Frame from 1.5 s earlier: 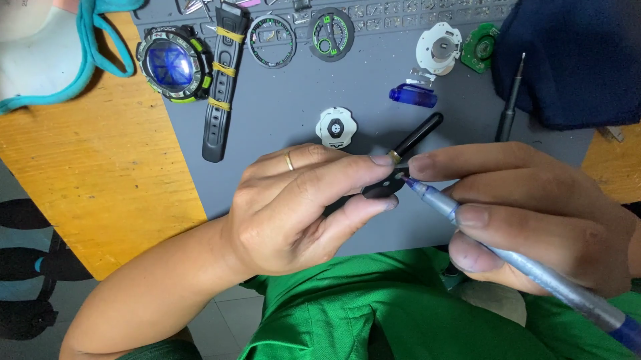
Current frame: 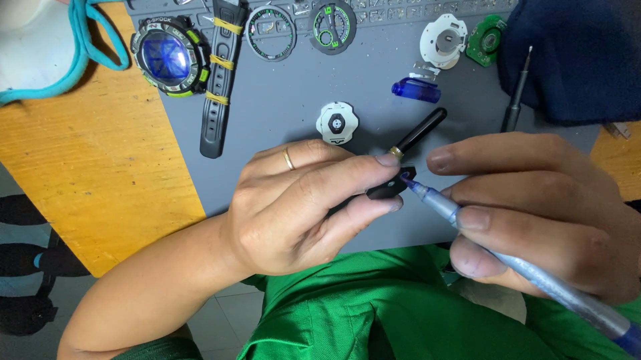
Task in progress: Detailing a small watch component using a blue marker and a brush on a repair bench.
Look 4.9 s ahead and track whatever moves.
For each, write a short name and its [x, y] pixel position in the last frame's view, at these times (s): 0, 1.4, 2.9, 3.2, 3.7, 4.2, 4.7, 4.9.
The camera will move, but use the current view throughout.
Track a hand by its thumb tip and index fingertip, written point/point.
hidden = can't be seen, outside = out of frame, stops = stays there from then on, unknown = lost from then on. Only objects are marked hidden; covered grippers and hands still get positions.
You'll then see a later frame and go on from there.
blue marker pen: [536, 276] [536, 275] [533, 275] [537, 273] [521, 278] [512, 285] [516, 279] [515, 279]
right hand: [461, 249]/[473, 223] [463, 246]/[474, 220] [460, 257]/[471, 221] [465, 251]/[477, 217] [448, 259]/[464, 233] [438, 260]/[446, 233] [441, 244]/[456, 223] [440, 252]/[456, 225]

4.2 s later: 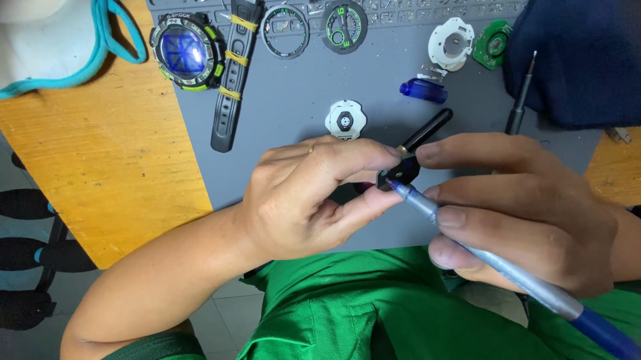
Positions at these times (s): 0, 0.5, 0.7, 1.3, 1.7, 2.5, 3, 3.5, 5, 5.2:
blue marker pen: [513, 271] [516, 265] [516, 266] [518, 265] [515, 268] [515, 264] [513, 264] [498, 270] stops
right hand: [442, 250]/[451, 221] [444, 235]/[460, 212] [443, 242]/[460, 214] [443, 238]/[462, 215] [441, 241]/[463, 216] [442, 237]/[461, 214] [442, 239]/[457, 210] [429, 244]/[447, 218] [433, 239]/[447, 214] [431, 246]/[445, 215]

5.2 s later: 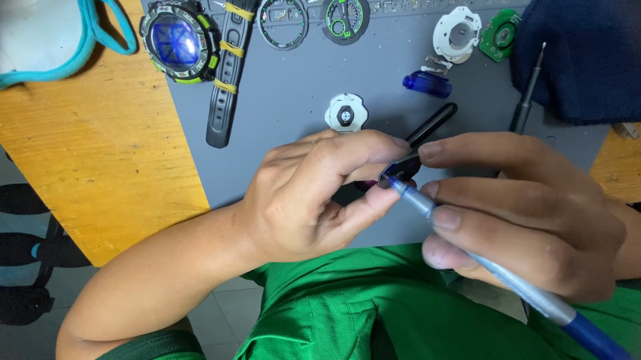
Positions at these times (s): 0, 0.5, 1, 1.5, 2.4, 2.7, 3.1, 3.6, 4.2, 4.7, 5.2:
blue marker pen: [505, 275] [505, 274] [500, 277] [517, 271] [595, 253] outside [595, 246] [478, 213] [569, 162] [600, 170] [582, 178]
black octagonal watch display panel: [399, 171] [397, 171] [397, 171] [395, 174] [360, 190] [376, 185] [373, 174] [380, 195] [457, 146] [504, 156] [471, 160]
left hand: [399, 186]/[393, 145] [400, 188]/[389, 145] [393, 188]/[391, 146] [391, 190]/[388, 144] [358, 234]/[367, 168] [345, 206]/[407, 164] [342, 167]/[399, 162] [359, 182]/[399, 183] unknown
right hand: [433, 249]/[449, 218] [434, 246]/[453, 220] [432, 251]/[441, 219] [437, 258]/[448, 225] [532, 219]/[532, 184] [567, 243]/[581, 213] [558, 233]/[514, 172] [394, 213]/[421, 200] [438, 168]/[536, 152] [471, 171]/[584, 151] [450, 178]/[552, 154]

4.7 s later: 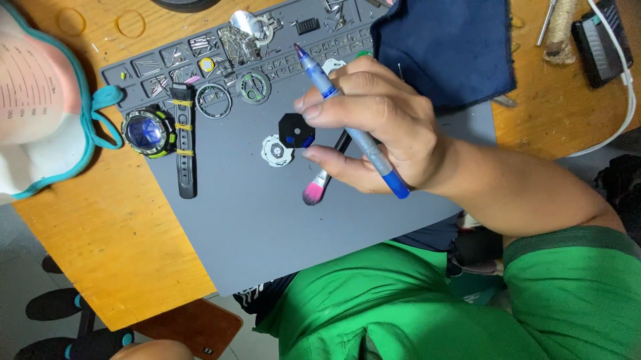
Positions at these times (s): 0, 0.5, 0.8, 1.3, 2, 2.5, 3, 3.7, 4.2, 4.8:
blue marker pen: [353, 124] [346, 131] [323, 151] [331, 150] [348, 168] [353, 177] [365, 175] [354, 180] [349, 179] [361, 176]
black octagonal watch display panel: [296, 131] [287, 140] [269, 160] [254, 154] [251, 153] [255, 154] stops
right hand: [299, 147]/[315, 115] [294, 156]/[308, 122] [288, 172]/[291, 147] [312, 164]/[295, 130] [316, 181]/[309, 160] [317, 185]/[310, 163] [326, 180]/[322, 159] [320, 191]/[306, 161] [311, 185]/[299, 160] [320, 187]/[314, 156]

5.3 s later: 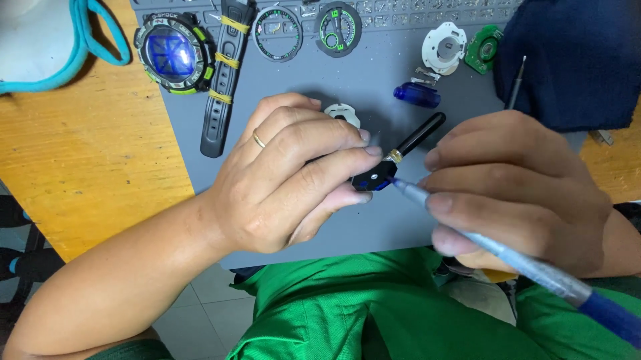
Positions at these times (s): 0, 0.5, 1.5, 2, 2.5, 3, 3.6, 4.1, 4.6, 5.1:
blue marker pen: [521, 261] [525, 269] [534, 262] [534, 252] [517, 263] [517, 258] [531, 250] [521, 262] [533, 255] [518, 263]
right hand: [437, 242]/[438, 206] [439, 247]/[439, 210] [448, 239]/[452, 197] [451, 226]/[450, 184] [431, 240]/[432, 203] [431, 232]/[432, 195] [451, 226]/[451, 186] [436, 230]/[441, 190] [448, 226]/[451, 187] [432, 227]/[437, 193]

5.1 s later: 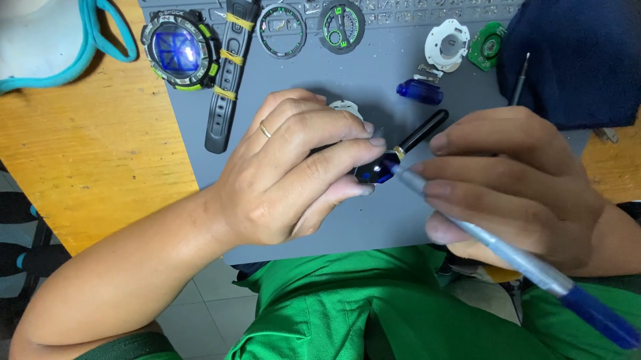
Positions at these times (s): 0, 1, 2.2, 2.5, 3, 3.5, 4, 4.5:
blue marker pen: [513, 255] [500, 259] [520, 254] [532, 233] [480, 154] [495, 144] [519, 169] [532, 237]
black octagonal watch display panel: [377, 169] [371, 169] [371, 168] [371, 168] [382, 179] [391, 163] [374, 168] [368, 167]
left hand: [361, 183]/[374, 145] [354, 190]/[369, 145] [351, 185]/[369, 143] [349, 185]/[370, 141] [360, 195]/[393, 149] [365, 185]/[368, 147] [368, 186]/[366, 140] [360, 184]/[363, 138]
right hand: [429, 220]/[434, 187] [415, 228]/[420, 199] [446, 241]/[435, 195] [473, 226]/[467, 191] [405, 173]/[423, 126] [420, 145]/[446, 111] [498, 175]/[474, 118] [456, 222]/[458, 189]

